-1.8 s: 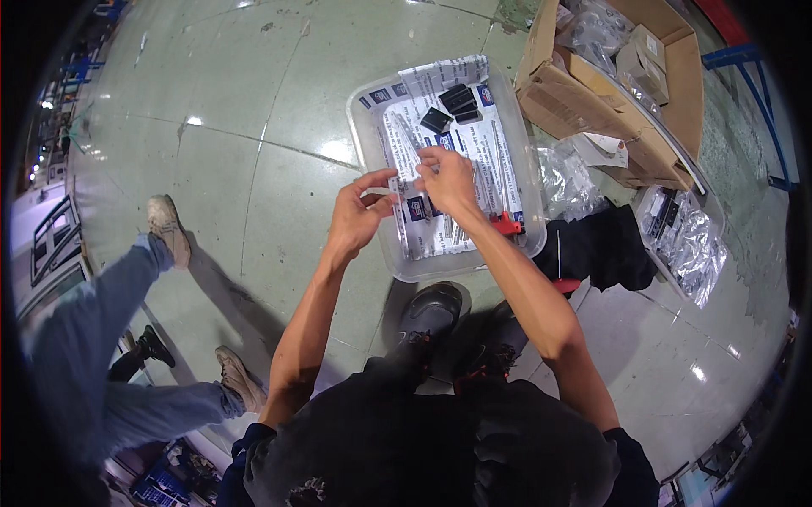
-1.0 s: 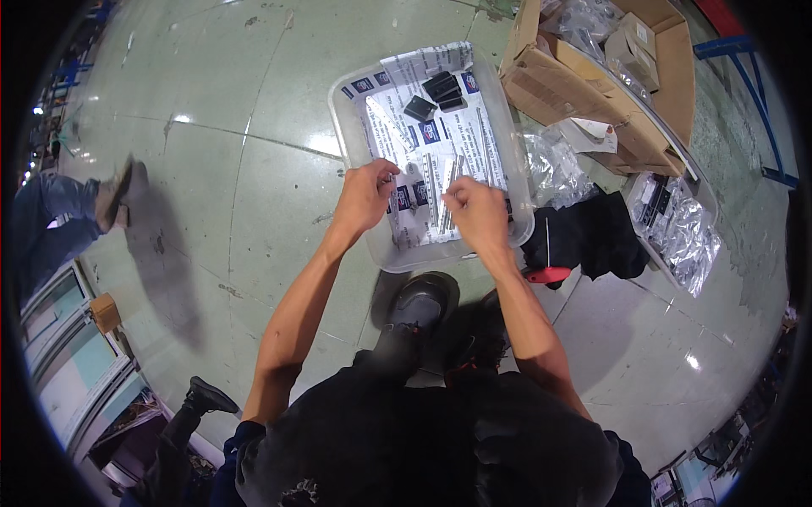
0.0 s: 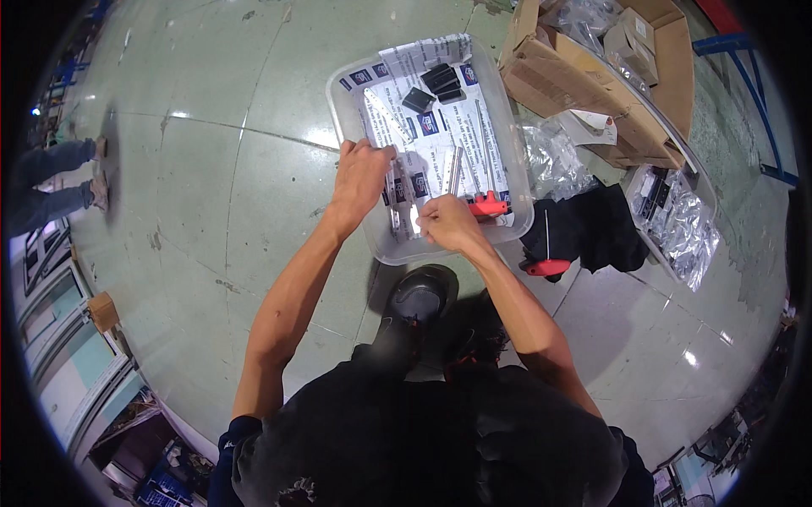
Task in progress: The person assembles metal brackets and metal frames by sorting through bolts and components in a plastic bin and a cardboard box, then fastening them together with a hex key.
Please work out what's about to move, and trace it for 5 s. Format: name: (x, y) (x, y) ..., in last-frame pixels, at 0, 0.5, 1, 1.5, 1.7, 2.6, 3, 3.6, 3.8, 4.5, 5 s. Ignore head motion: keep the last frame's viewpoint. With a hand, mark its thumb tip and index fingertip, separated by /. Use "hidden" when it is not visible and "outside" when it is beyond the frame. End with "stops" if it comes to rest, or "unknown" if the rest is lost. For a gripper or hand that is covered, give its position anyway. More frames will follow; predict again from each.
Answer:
silver hinge pin: (457, 174) (457, 174) (460, 171) (453, 186) (453, 186) (453, 186) (459, 180) (419, 191) (425, 192) (456, 191) (435, 226)
silver metal rod: (405, 193) (405, 202) (405, 202) (405, 202) (400, 200) (418, 189) (491, 156) hidden hidden hidden hidden
silver metal rod: (450, 175) (450, 175) (440, 177) (374, 127) (379, 122) stops
black hinge bracket: (449, 91) (449, 91) (449, 91) (449, 91) (449, 91) (449, 91) (449, 91) (449, 91) (448, 94) (467, 152) (478, 167)
left hand: (387, 169)/(391, 159) (391, 170)/(397, 162) (282, 139)/(281, 138) (362, 166)/(362, 156) (379, 170)/(391, 156) (406, 173)/(409, 160) (461, 187)/(447, 179) (415, 192)/(412, 169) (419, 194)/(416, 165) (436, 194)/(445, 163) (419, 196)/(430, 179)
right hand: (416, 220)/(419, 223) (451, 193)/(465, 192) (444, 199)/(454, 198) (442, 149)/(449, 144) (418, 206)/(426, 203) (432, 215)/(444, 216) (498, 174)/(506, 171) (474, 138)/(479, 132) (447, 101)/(462, 88) (484, 155)/(470, 142) (469, 143)/(462, 141)

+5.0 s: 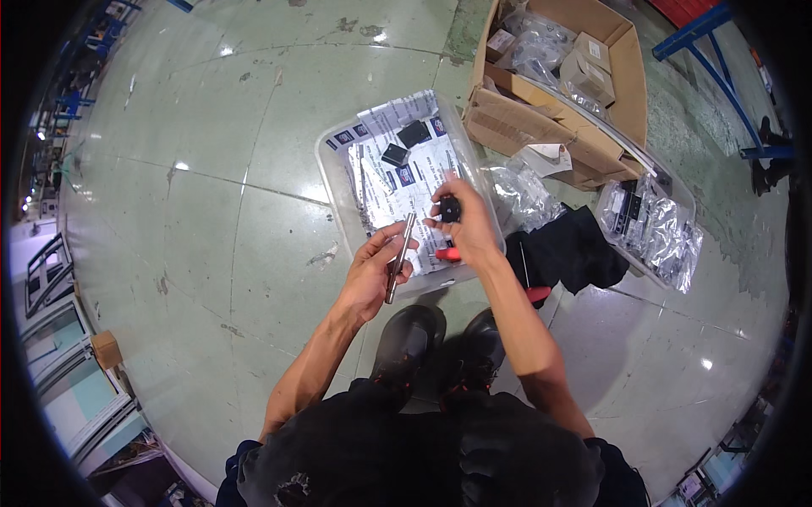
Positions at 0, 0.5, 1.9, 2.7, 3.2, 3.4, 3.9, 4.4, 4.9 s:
silver hinge pin: (400, 257) (372, 242) (424, 257) (380, 246) (390, 247) (384, 260) (403, 252) (401, 259) (387, 255)
black hinge bracket: (414, 134) (416, 136) (436, 250) (386, 235) (400, 243) (395, 269) (395, 265) (399, 270) (399, 252)
black hinge bracket: (449, 209) hidden (470, 213) (482, 234) (451, 243) (456, 241) (446, 246) (447, 261) (460, 258)
left hand: (399, 240)/(409, 225) (384, 240)/(392, 223) (395, 272)/(399, 256) (370, 234)/(388, 236) (382, 238)/(393, 229) (390, 260)/(404, 250) (403, 260)/(414, 247) (403, 266)/(414, 250) (392, 242)/(403, 243)
right hand: (441, 189)/(435, 188) (428, 129)/(427, 126) (447, 254)/(435, 238) (482, 222)/(474, 206) (453, 244)/(447, 223) (462, 238)/(454, 222) (459, 246)/(454, 229) (457, 258)/(450, 237) (460, 256)/(457, 237)

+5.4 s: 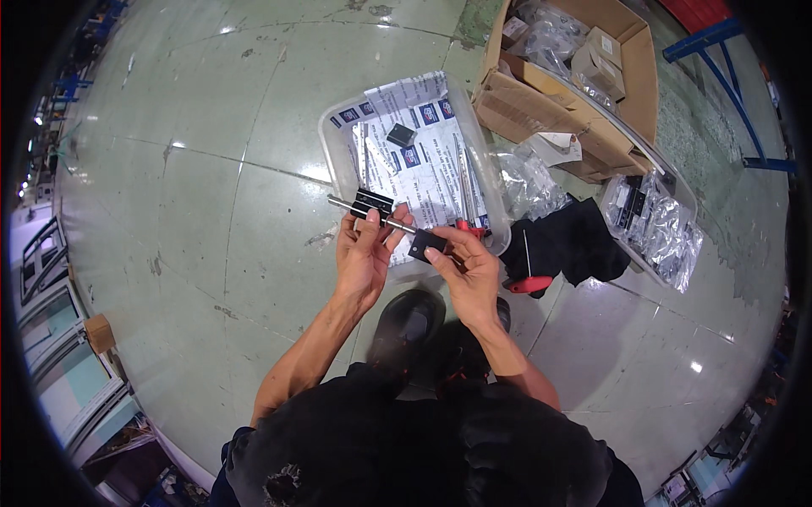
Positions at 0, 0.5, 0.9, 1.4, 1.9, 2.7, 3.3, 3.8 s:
silver hinge pin: (373, 215) (373, 216) (387, 225) (382, 230) (377, 236) (391, 244) (406, 254) (411, 254)
black hinge bracket: (373, 205) (388, 212) (391, 215) (378, 214) (373, 223) (398, 241) (414, 256) (415, 267)
black hinge bracket: (428, 246) (420, 245) (421, 245) (390, 249) (386, 254) (390, 277) (392, 283) (389, 292)
black hinge bracket: (401, 134) (401, 134) (401, 134) (401, 134) (401, 134) (413, 149) (425, 196) (417, 210)
left hand: (372, 210)/(374, 204) (385, 220)/(359, 194) (363, 207)/(358, 184) (381, 221)/(352, 189) (381, 248)/(349, 198) (398, 255)/(392, 215) (402, 247)/(415, 233) (410, 262)/(421, 238)
right hand: (430, 255)/(434, 231) (424, 250)/(426, 230) (424, 255)/(430, 233) (411, 262)/(405, 240) (398, 261)/(400, 250) (404, 156)/(415, 150) (423, 201)/(426, 179) (425, 201)/(431, 197)

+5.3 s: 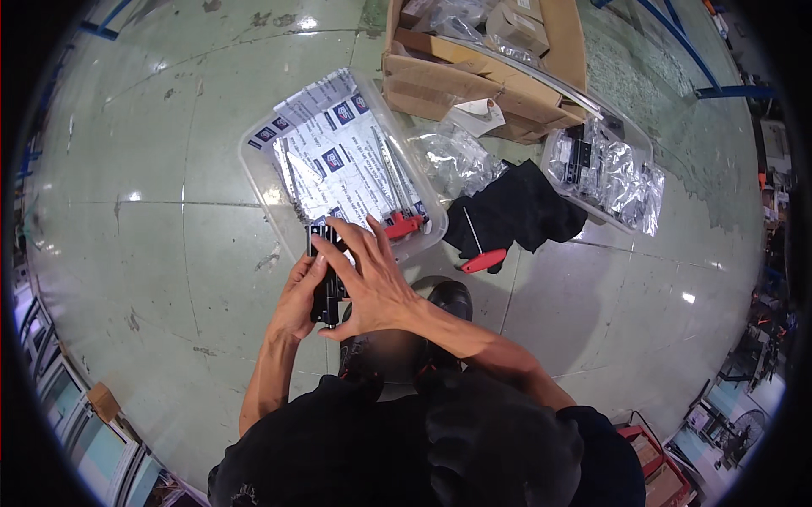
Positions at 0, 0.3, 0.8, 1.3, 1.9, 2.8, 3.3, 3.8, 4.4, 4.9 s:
silver hinge pin: (331, 276) (333, 283) (332, 282) (338, 291) (343, 295) (324, 294) hidden hidden hidden hidden
black hinge bracket: (340, 281) (342, 280) (345, 278) (352, 292) (357, 295) hidden hidden hidden hidden hidden
black hinge bracket: (322, 308) (327, 312) (327, 315) (333, 326) (336, 328) (328, 325) hidden hidden hidden hidden
black hinge bracket: (321, 238) (321, 248) (319, 245) (327, 256) (338, 260) (318, 262) (312, 261) (313, 265) (321, 262) (324, 262)
red T-handle hex key: (402, 221) (402, 221) (402, 221) (402, 221) (402, 221) (385, 219) (390, 276) (382, 283) (402, 312) (401, 319)
left hand: (325, 257)/(337, 241) (318, 253)/(341, 249) (322, 252)/(334, 229) (335, 260)/(341, 241) (342, 267)/(345, 238) (338, 279)/(329, 236) (333, 278)/(324, 237) (328, 277)/(325, 241) (317, 278)/(330, 236) (329, 269)/(333, 237)
right hand: (334, 328)/(320, 237) (345, 329)/(332, 236) (349, 330)/(348, 227) (347, 336)/(337, 245) (350, 336)/(342, 255) (389, 208)/(395, 200) (413, 276)/(403, 261) (400, 291)/(390, 278) (387, 297)/(374, 295) (390, 295)/(375, 286)

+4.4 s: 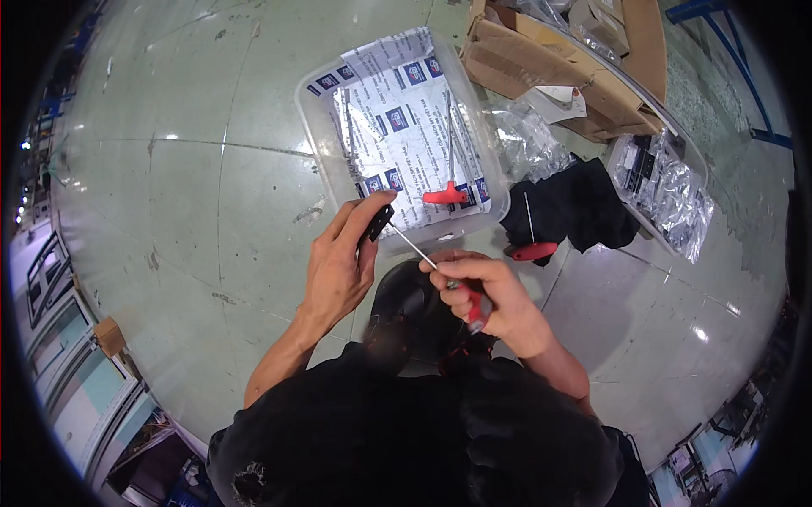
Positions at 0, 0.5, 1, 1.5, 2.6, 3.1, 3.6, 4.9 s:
silver hinge pin: hidden hidden hidden hidden hidden (350, 246) (362, 239) (384, 246)
black hinge bracket: hidden hidden hidden hidden hidden (364, 244) (369, 232) (396, 247)
black hinge bracket: hidden hidden hidden (368, 285) hidden (346, 283) (363, 278) (379, 286)
black hinge bracket: (379, 222) (379, 223) (384, 225) (373, 213) (385, 226) (344, 208) (338, 203) (367, 209)
red T-handle hex key: (457, 289) (454, 297) (444, 284) (468, 269) (444, 256) (439, 195) (424, 120) (424, 120)
left hand: (367, 239)/(391, 196) (380, 231)/(392, 198) (393, 236)/(395, 201) (381, 229)/(377, 182) (386, 255)/(392, 201) (349, 214)/(355, 190) (346, 210)/(342, 180) (378, 223)/(373, 187)
right hand: (441, 270)/(427, 267) (445, 269)/(429, 257) (413, 305)/(427, 257) (440, 281)/(470, 244) (438, 290)/(417, 273) (441, 204)/(446, 189) (417, 192)/(419, 182) (402, 286)/(437, 204)

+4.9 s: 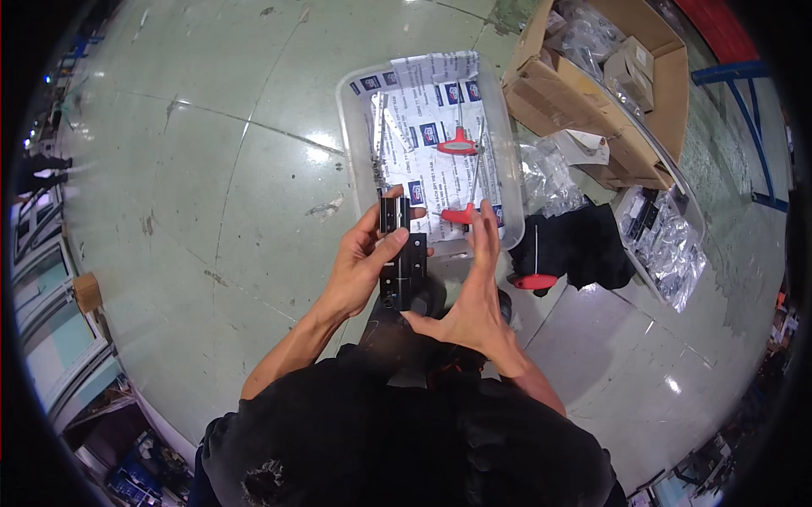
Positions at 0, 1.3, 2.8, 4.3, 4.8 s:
silver hinge pin: (405, 253) (416, 284) (412, 290) (414, 292) hidden
black hinge bracket: (416, 256) (428, 290) (424, 297) (422, 295) (415, 308)
black hinge bracket: (393, 292) (397, 313) (392, 321) (403, 323) (425, 337)
black hinge bracket: (395, 214) (421, 247) (421, 256) (409, 261) (388, 283)
left hand: (405, 230)/(403, 193) (414, 254)/(428, 266) (402, 252)/(437, 267) (395, 240)/(443, 269) (392, 248)/(436, 288)
right hand: (416, 295)/(467, 222) (408, 326)/(428, 250) (405, 330)/(426, 276) (415, 336)/(422, 262) (438, 347)/(418, 277)

